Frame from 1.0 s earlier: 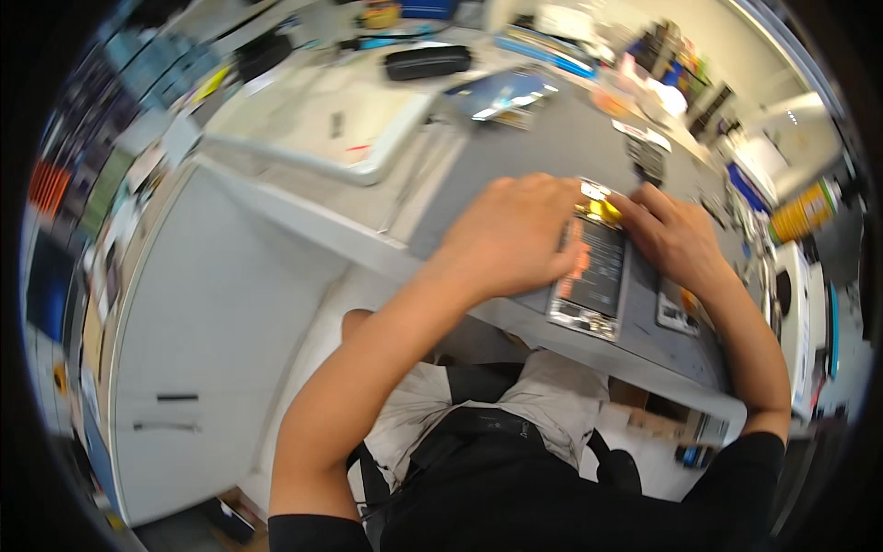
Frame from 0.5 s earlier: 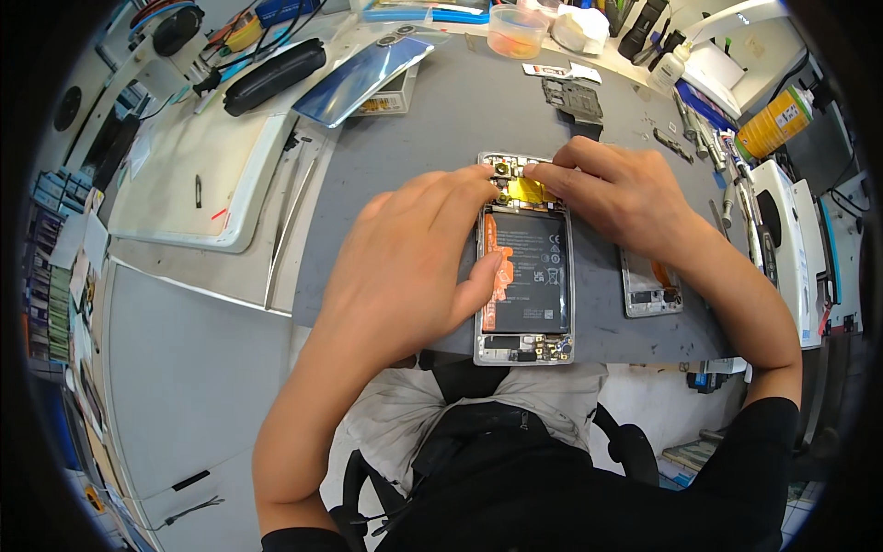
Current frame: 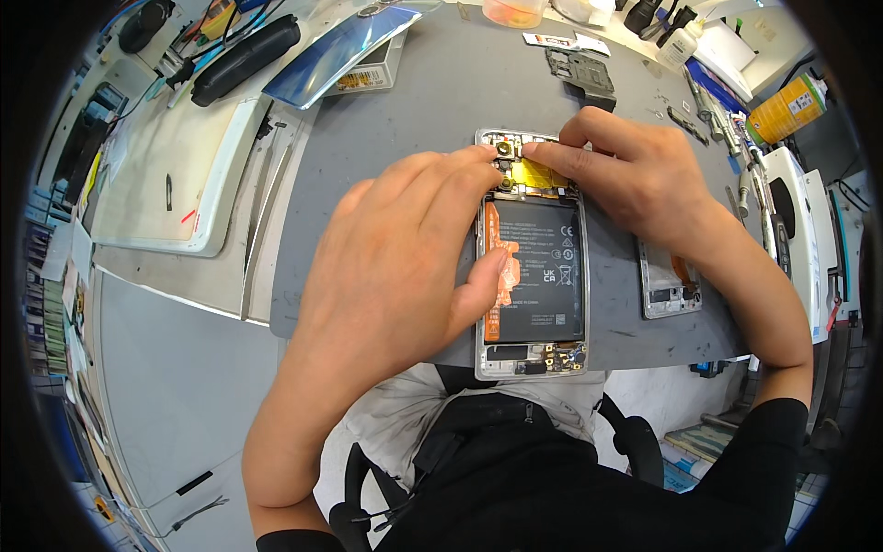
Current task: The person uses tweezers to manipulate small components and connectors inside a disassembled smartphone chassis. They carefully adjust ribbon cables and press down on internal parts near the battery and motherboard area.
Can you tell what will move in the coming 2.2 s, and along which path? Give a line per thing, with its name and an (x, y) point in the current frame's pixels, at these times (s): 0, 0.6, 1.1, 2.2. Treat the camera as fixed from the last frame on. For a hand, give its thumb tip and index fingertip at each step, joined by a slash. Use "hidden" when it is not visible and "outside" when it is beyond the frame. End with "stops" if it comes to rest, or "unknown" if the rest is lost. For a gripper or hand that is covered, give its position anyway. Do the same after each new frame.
left hand: (472, 248)/(490, 176) (476, 246)/(490, 173) (478, 243)/(489, 172) (490, 245)/(486, 164)

